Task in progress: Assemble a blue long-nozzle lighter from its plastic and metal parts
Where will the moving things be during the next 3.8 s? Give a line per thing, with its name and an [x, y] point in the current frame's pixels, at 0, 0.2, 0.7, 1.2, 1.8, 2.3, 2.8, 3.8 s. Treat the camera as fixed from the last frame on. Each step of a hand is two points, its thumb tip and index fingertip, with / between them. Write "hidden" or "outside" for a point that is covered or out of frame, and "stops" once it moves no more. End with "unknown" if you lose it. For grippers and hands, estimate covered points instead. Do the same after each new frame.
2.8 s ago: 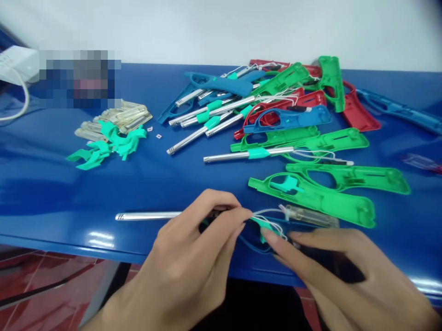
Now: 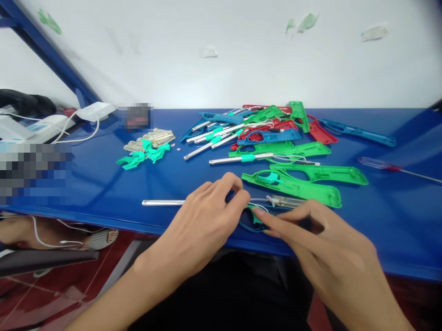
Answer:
blue lighter body with metal nozzle: [251, 216] [251, 217] [251, 217] [251, 217] [256, 216] [259, 214] [259, 212] [247, 213]
left hand: [221, 204]/[245, 208] [218, 205]/[244, 208] [236, 201]/[245, 209] [235, 200]/[244, 208] [254, 224]/[271, 217] [259, 231]/[269, 219] [253, 229]/[275, 219] [212, 199]/[224, 199]
right hand: [291, 225]/[255, 216] [287, 225]/[256, 215] [287, 225]/[256, 218] [290, 223]/[258, 218] [288, 223]/[261, 214] [293, 237]/[277, 223] [285, 236]/[270, 237] [286, 240]/[274, 232]

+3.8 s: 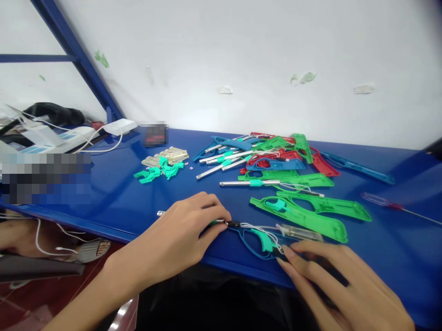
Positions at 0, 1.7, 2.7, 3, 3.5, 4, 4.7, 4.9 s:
blue lighter body with metal nozzle: [257, 239] [257, 238] [244, 235] stops
left hand: [224, 220]/[235, 222] [220, 217]/[238, 220] [229, 225]/[235, 224] [228, 227]/[237, 223] [229, 229]/[236, 225] [231, 228]/[240, 227] [230, 226]/[239, 226] [227, 226]/[241, 226]
right hand: [295, 272]/[282, 262] [287, 251]/[278, 239] [248, 230]/[239, 227] [250, 232]/[240, 227] [250, 231]/[238, 224] [249, 231]/[240, 223] [252, 231]/[243, 227] [252, 234]/[242, 228]

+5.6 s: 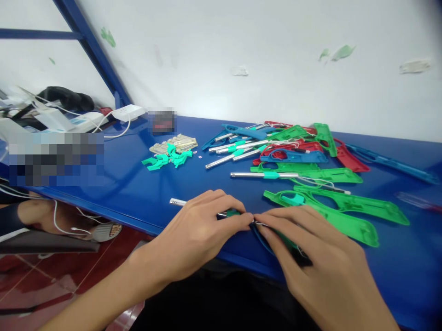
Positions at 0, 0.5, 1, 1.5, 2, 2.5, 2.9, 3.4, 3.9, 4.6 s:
left hand: [241, 219]/[255, 221] [246, 221]/[255, 219] [249, 224]/[254, 221] [250, 225]/[254, 221] [241, 220]/[255, 220] [244, 222]/[257, 224] [245, 220]/[257, 224] [246, 221]/[258, 225] [243, 220]/[259, 224] [243, 217]/[256, 220]

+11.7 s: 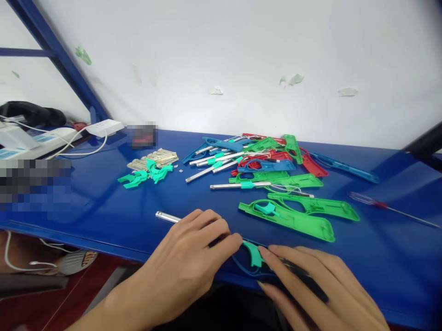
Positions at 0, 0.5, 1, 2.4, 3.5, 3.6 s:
blue lighter body with metal nozzle: [251, 256] [253, 255] [254, 250] [257, 247] [252, 249] [252, 248]
green lighter shell half: [295, 220] [295, 220] [295, 220] [344, 238] [347, 243] [347, 243]
blue lighter shell half: [273, 166] [273, 166] [273, 166] [273, 166] [335, 137] [350, 152]
left hand: [220, 239]/[240, 243] [240, 262]/[242, 251] [244, 259]/[245, 247] [239, 250]/[246, 239] [204, 223]/[224, 218] [208, 228]/[226, 223]
right hand: [277, 279]/[262, 256] [283, 275]/[264, 254] [306, 248]/[291, 226] [355, 238]/[346, 214] [341, 138]/[318, 137] [364, 155]/[326, 144]

